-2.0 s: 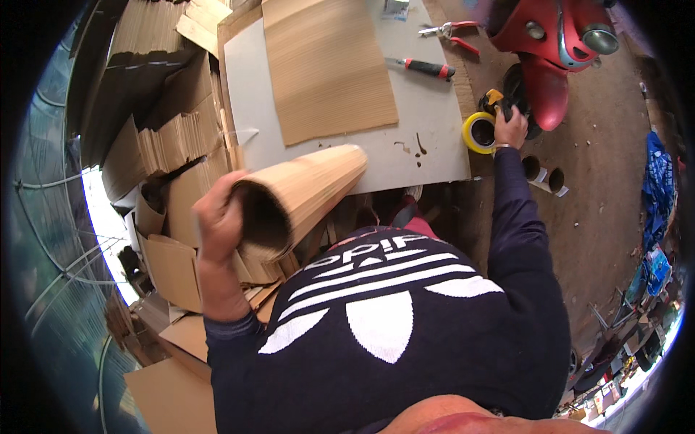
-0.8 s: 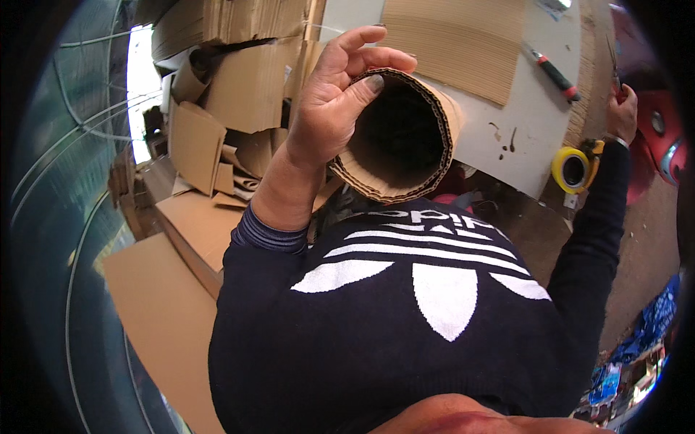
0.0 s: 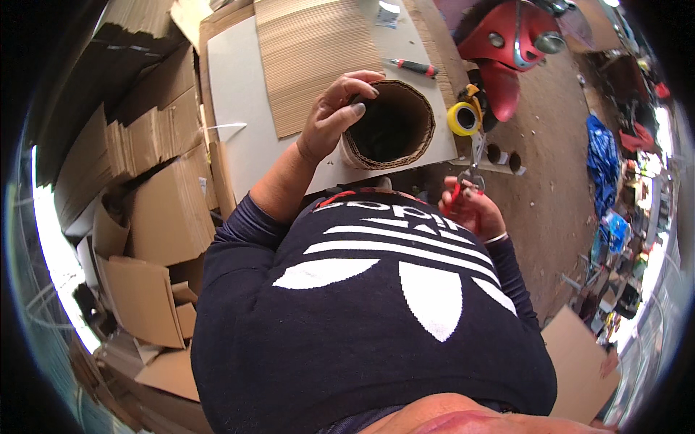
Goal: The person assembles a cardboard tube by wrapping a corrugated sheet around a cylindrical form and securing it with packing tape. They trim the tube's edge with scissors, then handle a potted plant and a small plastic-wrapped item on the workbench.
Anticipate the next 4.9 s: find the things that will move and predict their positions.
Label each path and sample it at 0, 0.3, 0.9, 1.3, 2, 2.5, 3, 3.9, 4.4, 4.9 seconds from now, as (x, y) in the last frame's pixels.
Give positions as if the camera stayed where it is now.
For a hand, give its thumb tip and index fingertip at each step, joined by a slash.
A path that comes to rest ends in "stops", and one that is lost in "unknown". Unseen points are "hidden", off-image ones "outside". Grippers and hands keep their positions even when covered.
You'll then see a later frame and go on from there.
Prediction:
rolled cardboard tube: (388, 125) (397, 128) (420, 165) (420, 172) (430, 166) (431, 169) (439, 169) (413, 150) stops
red-handled scissors: (470, 174) (460, 188) (475, 221) (477, 226) (479, 204) (477, 214) (479, 193) (477, 169) (472, 169) (468, 167)
left hand: (360, 104)/(373, 91) (376, 109)/(377, 99) (431, 184)/(425, 156) (434, 196)/(434, 174) (427, 178)/(429, 158) (429, 175)/(431, 155) (425, 166)/(431, 149) (396, 131)/(412, 91) (388, 119)/(397, 85) (391, 120)/(403, 95)
right hand: (469, 200)/(446, 182) (441, 211)/(445, 184) (460, 247)/(485, 219) (471, 241)/(488, 219) (466, 224)/(490, 199) (464, 233)/(491, 211) (469, 211)/(487, 188) (477, 184)/(484, 156) (472, 188)/(484, 153) (468, 180)/(478, 147)

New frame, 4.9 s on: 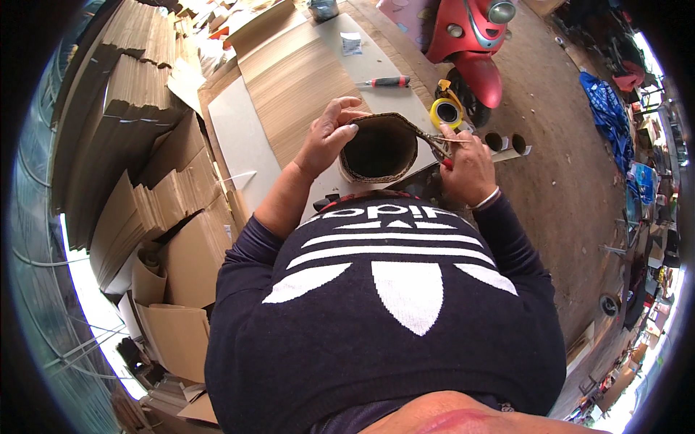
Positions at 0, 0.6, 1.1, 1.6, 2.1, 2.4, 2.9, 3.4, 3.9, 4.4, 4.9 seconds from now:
rolled cardboard tube: (378, 149) (375, 140) (363, 129) (360, 127) (359, 124) (354, 118) (350, 119) (354, 128) (346, 134) (351, 124) (358, 125)
red-handled scissors: (437, 148) (434, 130) (423, 117) (415, 107) (412, 105) (413, 101) (406, 96) (405, 95) (403, 103) (404, 97) (402, 93)
left hand: (352, 128)/(358, 104) (358, 113)/(357, 97) (346, 105)/(346, 96) (340, 108)/(339, 97) (337, 105)/(335, 93) (334, 93)/(331, 80) (336, 98)/(334, 90) (327, 125)/(325, 118) (323, 117)/(323, 114) (324, 110)/(325, 103) (330, 109)/(331, 100)
right hand: (448, 162)/(444, 127) (445, 148)/(440, 116) (435, 131)/(426, 101) (435, 118)/(422, 92) (431, 111)/(418, 84) (431, 108)/(420, 87) (426, 107)/(413, 83) (424, 101)/(407, 77) (421, 108)/(404, 85) (420, 103)/(408, 81) (416, 93)/(401, 72)

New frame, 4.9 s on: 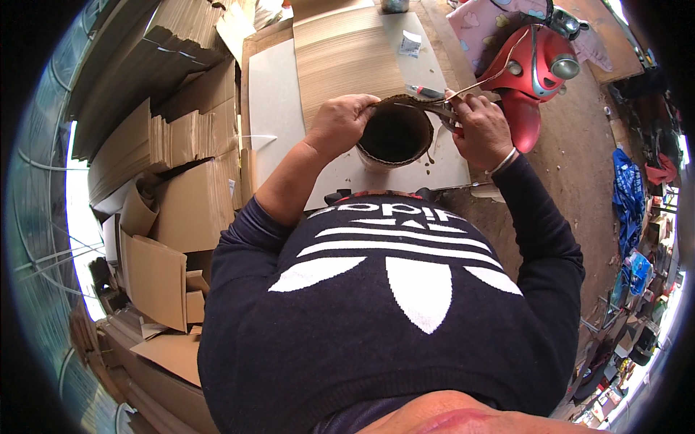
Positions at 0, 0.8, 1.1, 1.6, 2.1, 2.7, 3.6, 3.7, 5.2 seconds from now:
rolled cardboard tube: (394, 132) (388, 133) (361, 138) (353, 152) (360, 155) (364, 150) (363, 160) (363, 160) (362, 132)
red-handled scissors: (447, 117) (426, 98) (437, 86) (448, 130) (458, 78) stops
thin cardboard trimmings: hidden (425, 108) (413, 117) (413, 117) (413, 117) (428, 111) (439, 129) (439, 130) (467, 257)
left hand: (373, 108)/(377, 99) (363, 112)/(368, 100) (333, 118)/(341, 106) (312, 140)/(321, 123) (311, 156)/(314, 144) (316, 147)/(318, 138) (322, 159)/(321, 145) (322, 159)/(321, 145) (321, 101)/(328, 77)
right hand: (460, 121)/(454, 97) (448, 107)/(439, 90) (453, 110)/(452, 87) (441, 132)/(440, 120) (424, 96)/(427, 85) (409, 108)/(406, 107) (447, 136)/(448, 138) (447, 137)/(448, 138) (466, 252)/(467, 252)

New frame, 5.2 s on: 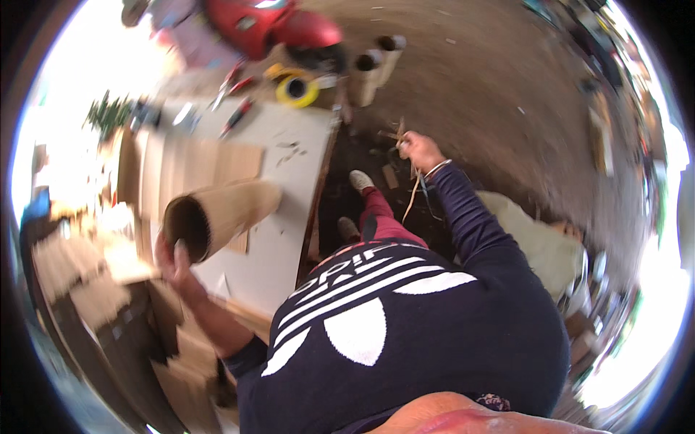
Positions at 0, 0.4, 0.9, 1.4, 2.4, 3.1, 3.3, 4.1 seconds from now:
rolled cardboard tube: (220, 215) (211, 194) (209, 185) (220, 208) (215, 238) (206, 209) (205, 210) (196, 205)
thin cardboard trimmings: (405, 146) (475, 196) (603, 310) (578, 287) hidden hidden hidden hidden
small white printed label: (187, 116) (187, 116) (187, 116) (187, 116) (187, 116) (187, 116) (186, 122) (202, 150)
left hand: (178, 243)/(163, 228) (153, 206)/(150, 194) (158, 202)/(150, 194) (173, 236)/(162, 228) (188, 260)/(182, 243) (183, 252)/(185, 243) (183, 252)/(186, 246) (188, 223)/(173, 202)
right hand: (400, 146)/(402, 144) (469, 201)/(466, 199) (600, 306)/(601, 309) (572, 278)/(574, 285) (315, 177)/(309, 172) (211, 124)/(206, 117) (205, 125)/(190, 110) (229, 136)/(216, 141)

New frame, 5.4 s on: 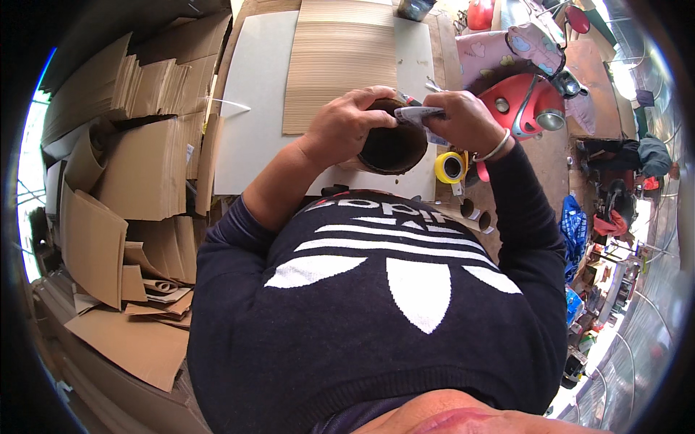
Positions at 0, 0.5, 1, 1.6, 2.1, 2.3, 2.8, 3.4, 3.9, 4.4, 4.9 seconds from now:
rolled cardboard tube: (389, 141) (386, 132) (403, 134) (498, 274) (461, 263) (461, 247) (470, 241) stops
small white printed label: (418, 115) (416, 102) (464, 127) (550, 301) (489, 281) (488, 256) (503, 245) hidden hidden hidden hidden
left hand: (377, 118)/(394, 122) (362, 103)/(382, 96) (351, 90)/(353, 71) (366, 185)/(369, 176) (394, 198)/(395, 184) (388, 200)/(391, 182) (389, 203)/(391, 183) (397, 201)/(398, 189) (298, 228)/(293, 221) (296, 263)/(292, 264) (300, 266)/(297, 268)
right hand: (424, 120)/(427, 114) (416, 104)/(421, 86) (427, 170)/(433, 164) (524, 289)/(529, 295) (491, 272)/(490, 276) (492, 258)/(492, 259) (415, 263)/(414, 262) (431, 256)/(431, 255) (409, 209)/(410, 205) (400, 169)/(399, 166) (379, 150)/(377, 144)

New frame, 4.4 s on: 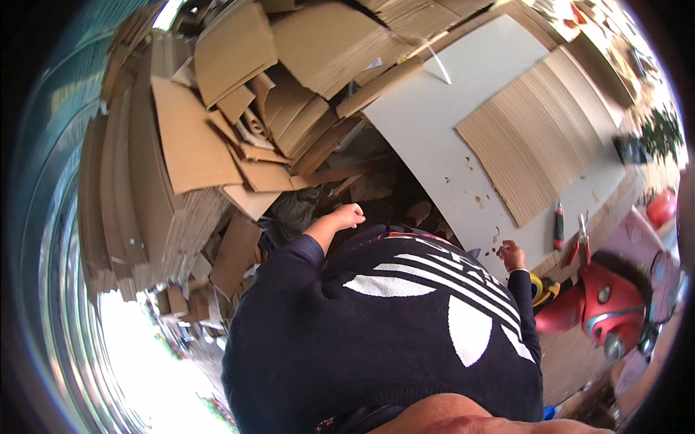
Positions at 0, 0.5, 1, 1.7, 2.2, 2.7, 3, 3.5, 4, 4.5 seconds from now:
long flat cardboard strip: (331, 175) (331, 175) (331, 175) (337, 176) (342, 171) (476, 224) (508, 265) (501, 271) (487, 274) (474, 251)
left hand: (363, 218)/(360, 215) (363, 224)/(360, 222) (312, 181)/(314, 182) (313, 186)/(312, 185) (326, 177)/(329, 170) (445, 221)/(462, 201) (437, 276)/(450, 268) (413, 243)/(424, 233) (389, 239)/(400, 229) (377, 233)/(387, 223)
right hand: (500, 247)/(502, 244) (504, 218)/(507, 212) (474, 198)/(475, 192) (437, 234)/(440, 230) (357, 212)/(362, 177) (471, 250)/(473, 243) (505, 271)/(519, 260) (508, 262)/(518, 253) (497, 265)/(505, 259) (485, 237)/(490, 232)

